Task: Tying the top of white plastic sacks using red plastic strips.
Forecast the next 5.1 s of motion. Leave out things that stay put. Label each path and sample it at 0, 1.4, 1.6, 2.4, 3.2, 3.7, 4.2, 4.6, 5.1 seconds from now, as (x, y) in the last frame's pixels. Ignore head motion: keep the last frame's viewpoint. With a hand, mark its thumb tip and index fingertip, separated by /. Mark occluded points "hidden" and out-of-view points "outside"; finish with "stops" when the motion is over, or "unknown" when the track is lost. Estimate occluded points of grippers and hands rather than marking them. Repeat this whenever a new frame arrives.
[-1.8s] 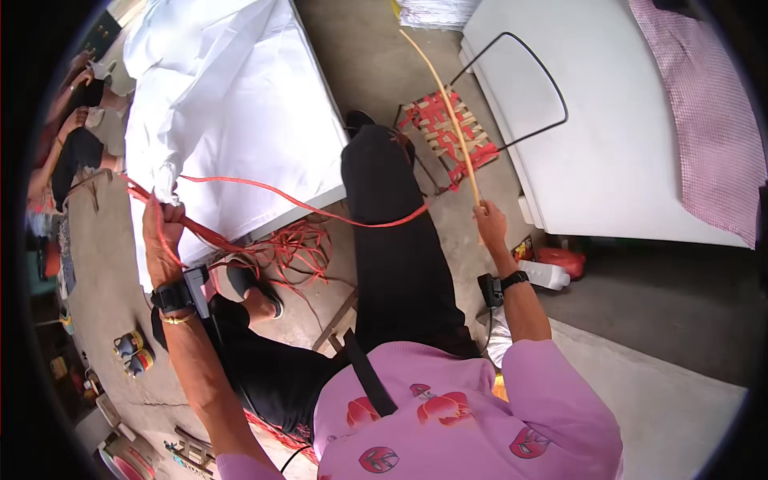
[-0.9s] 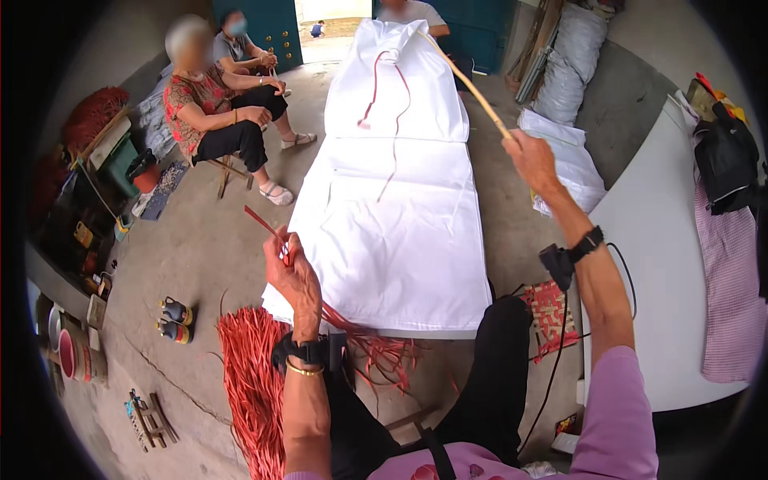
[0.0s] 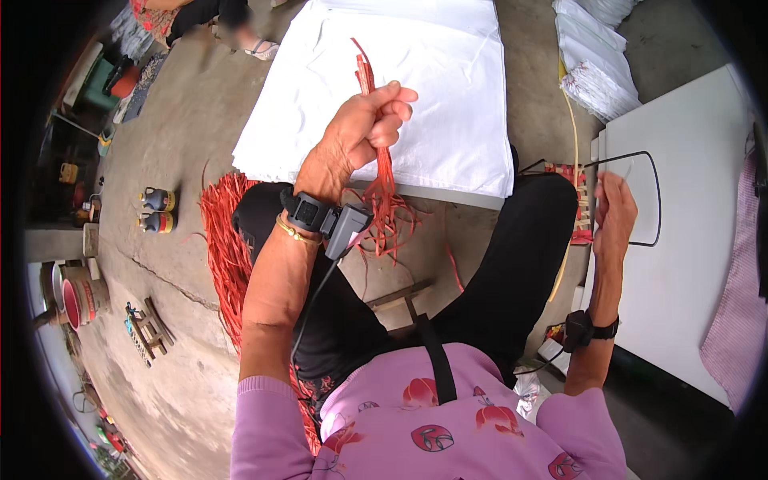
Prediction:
bunch of red plastic strips: (384, 174) (391, 180) (384, 180) (374, 183) (376, 190) (387, 177) (380, 204) (392, 218) (393, 210)
large metal needle: hidden (434, 80) (439, 80) (437, 85) (423, 99) (441, 95) (451, 164) (472, 152) (475, 117)
white plastic sack: (396, 72) (396, 72) (396, 72) (396, 72) (396, 72) (396, 72) (396, 72) (400, 102) (405, 97)
single red plastic strip: hidden (408, 148) (412, 149) (401, 149) (400, 155) (413, 157) (475, 200) (478, 204) (475, 193)
left hand: (393, 85)/(412, 99) (424, 106)/(427, 97) (414, 101)/(420, 103) (408, 103)/(413, 114) (411, 106)/(414, 112) (383, 97)/(395, 101) (417, 136)/(413, 133) (431, 183)/(429, 169) (427, 148)/(423, 146)
right hand: (609, 175)/(599, 175) (436, 89)/(427, 112) (457, 81)/(440, 105) (453, 89)/(450, 111) (439, 99)/(444, 120) (433, 98)/(421, 115) (470, 158)/(486, 166) (487, 155)/(499, 158) (492, 137)/(504, 145)

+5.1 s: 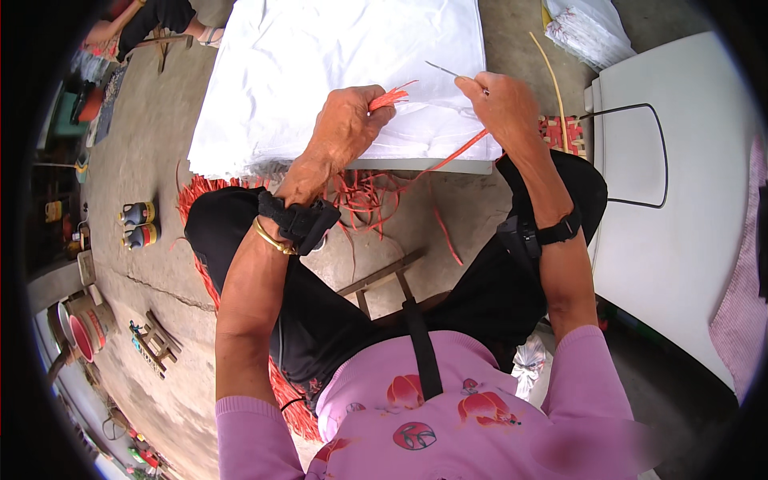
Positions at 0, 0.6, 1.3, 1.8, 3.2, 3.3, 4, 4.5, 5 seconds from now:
bunch of red plastic strips: (360, 190) (357, 187) (367, 185) (360, 187) (336, 194) (339, 195) (364, 194) (350, 191) (369, 209)
large metal needle: (444, 70) (439, 66) (397, 61) (358, 63) (393, 75) (394, 75) (392, 72) (386, 72) (379, 105)
white plastic sack: (354, 60) (377, 40) (369, 18) (354, 18) (350, 21) (350, 22) (352, 13) (340, 21) outside
single red plastic strip: (454, 156) (455, 154) (432, 158) (402, 161) (428, 151) (428, 151) (427, 149) (420, 145) (425, 170)
left hand: (390, 113)/(385, 112) (371, 108)/(353, 88) (381, 67)/(381, 87) (377, 82)/(373, 96) (302, 122)/(296, 93) (319, 125)/(313, 90) (347, 141)/(341, 117) (308, 118)/(298, 92) (334, 131)/(331, 122)
right hand: (467, 90)/(483, 98) (465, 90)/(476, 90) (430, 93)/(434, 79) (372, 98)/(381, 84) (417, 75)/(457, 105) (417, 76)/(456, 105) (413, 76)/(449, 101) (412, 74)/(445, 101) (400, 106)/(432, 122)

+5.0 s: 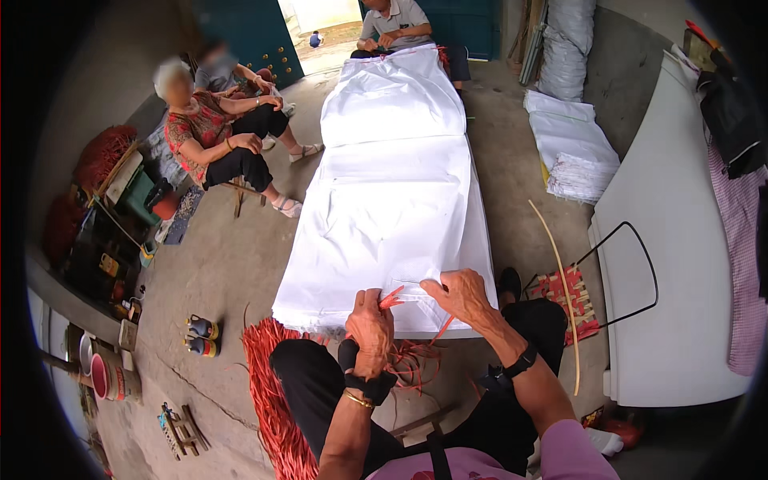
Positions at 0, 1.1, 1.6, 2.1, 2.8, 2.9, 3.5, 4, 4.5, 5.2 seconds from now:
bunch of red plastic strips: (404, 354) (390, 344) (410, 293) (390, 337) (403, 279) (374, 277) (383, 283) (391, 337) (385, 340) (404, 340)
large metal needle: (410, 282) (388, 262) (374, 254) (378, 268) (365, 258) (367, 245) (361, 251) hidden hidden (372, 257)
white plastic sack: (390, 228) (372, 224) (369, 218) (370, 213) (381, 205) (385, 202) stops
single red plastic strip: (444, 326) (416, 310) (433, 325) (405, 306) (437, 306) (395, 296) (400, 289) (402, 302) (411, 313) (411, 305)
left hand: (381, 300)/(379, 293) (355, 288)/(350, 276) (396, 283)/(389, 272) (366, 281)/(363, 274) (381, 277)/(380, 266) (366, 275)/(356, 261) (384, 272)/(379, 263) (356, 278)/(356, 271) (347, 285)/(345, 277) (387, 283)/(375, 273)
right hand: (425, 283)/(448, 291) (403, 259)/(437, 278) (395, 250)/(410, 278) (384, 264)/(417, 280) (379, 254)/(406, 274) (385, 246)/(409, 268) (375, 249)/(400, 272) (385, 259)/(411, 270) (392, 274)/(413, 276) (390, 255)/(416, 267)

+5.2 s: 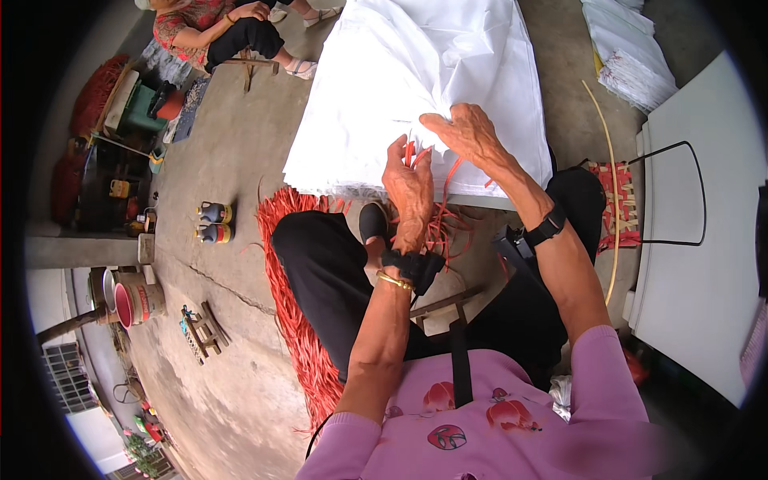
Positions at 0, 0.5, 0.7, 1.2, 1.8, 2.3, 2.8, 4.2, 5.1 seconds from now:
thin bamboo stick: (616, 190) (616, 190) (616, 190) (616, 190) (616, 190) (616, 190) (616, 190) (628, 168) (628, 187)
bunch of red plastic strips: (438, 222) (431, 220) (434, 220) (402, 199) (397, 169) (404, 170) (416, 175) (393, 158) (403, 171)
large metal needle: (406, 121) (406, 124) (407, 125) (408, 128) (434, 129) (460, 170) hidden hidden hidden
white plastic sack: (430, 60) (428, 69) (423, 68) (431, 60) (418, 56) (412, 44) (420, 58) (419, 30) outside
single red plastic strip: (450, 180) (467, 190) (453, 194) (458, 150) (450, 109) (423, 129) (464, 215) (505, 146) hidden
left hand: (422, 153)/(408, 141) (387, 153)/(383, 142) (405, 145)/(405, 132) (415, 98)/(413, 97) (394, 85)/(395, 102) (357, 79)/(364, 75) (384, 95)/(385, 95) (355, 72)/(361, 80) (382, 87)/(400, 89)
right hand: (429, 119)/(458, 136) (442, 137)/(467, 142) (425, 147)/(444, 150) (477, 87)/(466, 100) (442, 140)/(441, 142) (471, 186)/(462, 199) (537, 310)/(540, 330) (698, 346)/(693, 357) (627, 276)/(623, 284)

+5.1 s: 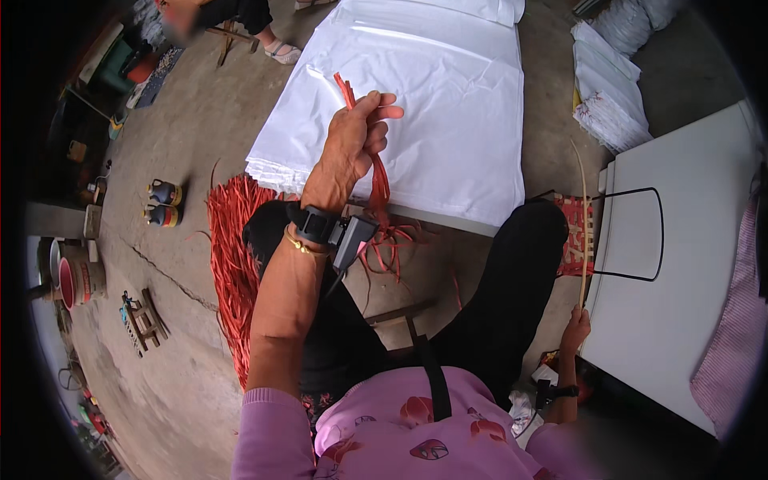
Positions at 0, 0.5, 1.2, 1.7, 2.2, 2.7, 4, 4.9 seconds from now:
thin bamboo stick: (586, 222) (565, 183) stops
bunch of red plastic strips: (379, 186) (367, 201) (339, 196) (377, 199) (387, 228) (387, 230) (396, 243) (409, 241)
large metal needle: hidden hidden (445, 154) (414, 169) (443, 138) (438, 146) (474, 188) (468, 169)
white plastic sack: (414, 114) (414, 114) (414, 114) (414, 114) (414, 114) (414, 114) (409, 133) (420, 123)
single red plastic strip: hidden hidden (435, 204) (394, 161) (408, 198) (405, 201) (460, 240) (471, 246)
left hand: (375, 95)/(392, 100) (339, 100)/(359, 105) (314, 95)/(327, 103) (378, 114)/(390, 115) (426, 149)/(429, 158) (429, 156)/(427, 164) (425, 196)/(419, 184) (451, 185)/(452, 179)
right hand: (577, 304)/(573, 311) (481, 205)/(475, 204) (435, 173)/(436, 182) (412, 189)/(418, 206) (459, 142)/(452, 157) (451, 147)/(460, 167) (488, 192)/(498, 198) (481, 182)/(490, 182)

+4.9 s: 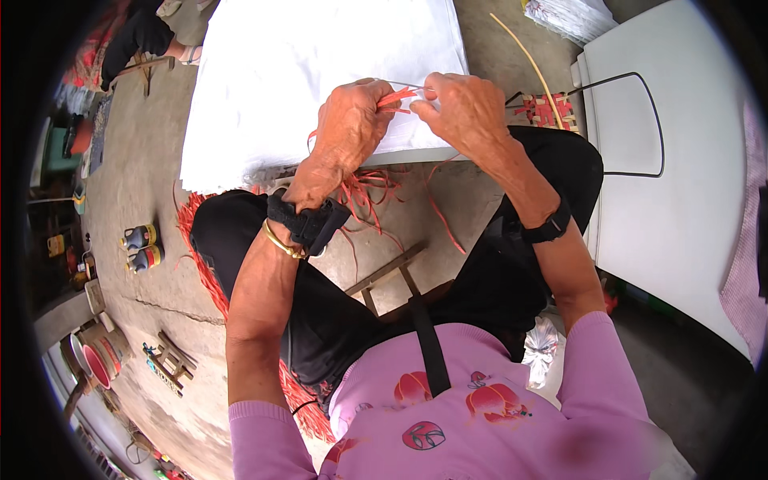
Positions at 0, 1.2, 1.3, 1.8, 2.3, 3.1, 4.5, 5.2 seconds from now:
bunch of red plastic strips: (360, 186) (351, 183) (353, 182) (346, 190) (319, 158) (322, 195) (339, 189) (274, 164)
large metal needle: (404, 84) (360, 65) (354, 60) (362, 66) (358, 87) (324, 68) (305, 66) (285, 81)
white plastic sack: (330, 54) (316, 27) (316, 31) (311, 39) (304, 56) (295, 44) (280, 43) (276, 38)
single red plastic strip: (434, 170) (416, 171) (413, 173) (418, 164) (424, 167) (402, 149) (376, 147) (356, 143)
left hand: (389, 108)/(388, 101) (347, 70)/(348, 106) (341, 67)/(347, 101) (324, 92)/(313, 101) (385, 125)/(392, 106) (288, 100)/(281, 91) (326, 107)/(318, 89) (323, 105)/(320, 90)
right hand: (423, 94)/(437, 91) (397, 92)/(396, 74) (387, 99)/(386, 78) (394, 77)/(419, 94) (389, 80)/(407, 99) (356, 69)/(380, 102) (329, 61)/(353, 97) (306, 63)/(342, 94)

